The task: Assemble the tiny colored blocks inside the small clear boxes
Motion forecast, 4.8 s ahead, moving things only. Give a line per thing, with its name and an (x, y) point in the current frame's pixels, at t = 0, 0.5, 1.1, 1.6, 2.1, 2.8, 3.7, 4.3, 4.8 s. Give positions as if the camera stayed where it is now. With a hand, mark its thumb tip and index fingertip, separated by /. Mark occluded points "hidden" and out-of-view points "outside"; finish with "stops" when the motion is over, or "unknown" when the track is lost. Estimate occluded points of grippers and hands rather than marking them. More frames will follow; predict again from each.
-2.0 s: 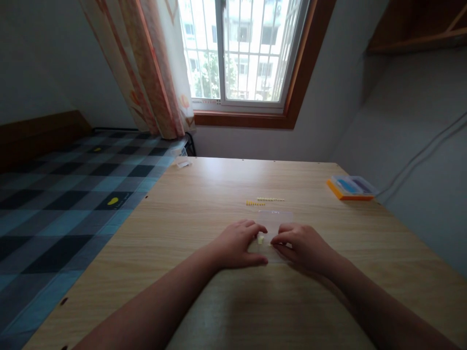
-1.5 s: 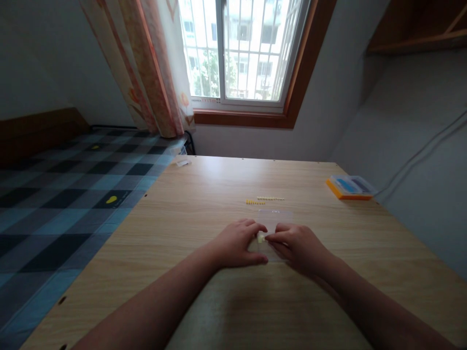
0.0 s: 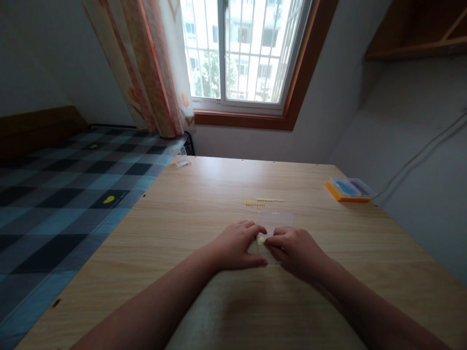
tiny pale yellow block: (258, 199) (258, 199) (258, 199) (258, 199) (258, 199) (256, 199) (274, 249) stops
tiny pale yellow block: (260, 199) (260, 199) (260, 199) (260, 199) (258, 199) (257, 199) (274, 251) stops
right hand: (271, 247)/(273, 255) (272, 243)/(269, 249) (305, 204)/(298, 203) (271, 195)/(268, 195) (260, 199)/(259, 199) (261, 199)/(259, 202) (283, 252)/(282, 257) (278, 248)/(277, 251) (285, 250)/(280, 257)

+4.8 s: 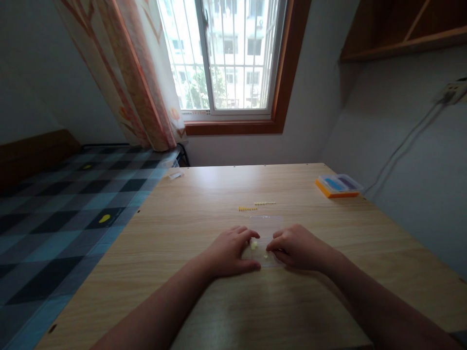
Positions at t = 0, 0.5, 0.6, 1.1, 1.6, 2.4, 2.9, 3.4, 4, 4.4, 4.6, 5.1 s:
tiny pale yellow block: (266, 251) (258, 244) (258, 243) (259, 244) (258, 243) (258, 243) hidden hidden hidden hidden hidden hidden
tiny pale yellow block: (266, 256) (266, 256) (266, 256) (266, 256) (266, 256) (265, 255) (259, 245) stops
right hand: (278, 252)/(275, 259) (272, 251)/(267, 255) (271, 251)/(267, 255) (270, 251)/(267, 255) (275, 253)/(272, 260) (274, 257)/(269, 264) (270, 251)/(267, 256) (269, 251)/(264, 254) (289, 212)/(279, 207) (264, 200)/(260, 201) (259, 200)/(257, 202) (256, 201)/(255, 204)

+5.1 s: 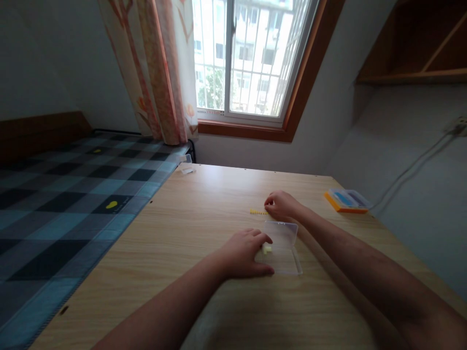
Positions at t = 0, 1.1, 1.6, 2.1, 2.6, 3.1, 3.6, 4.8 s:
tiny pale yellow block: (266, 208) (274, 257) (269, 253) stops
tiny pale yellow block: (270, 208) (270, 208) (270, 208) (270, 208) (270, 208) (270, 208) (270, 210) (301, 233)
right hand: (267, 206)/(266, 208) (281, 259)/(277, 265) (281, 262)/(271, 263) (279, 261)/(270, 261) (291, 246)/(280, 244) (295, 211)/(286, 205) (279, 211)/(269, 210) (303, 235)/(297, 231)

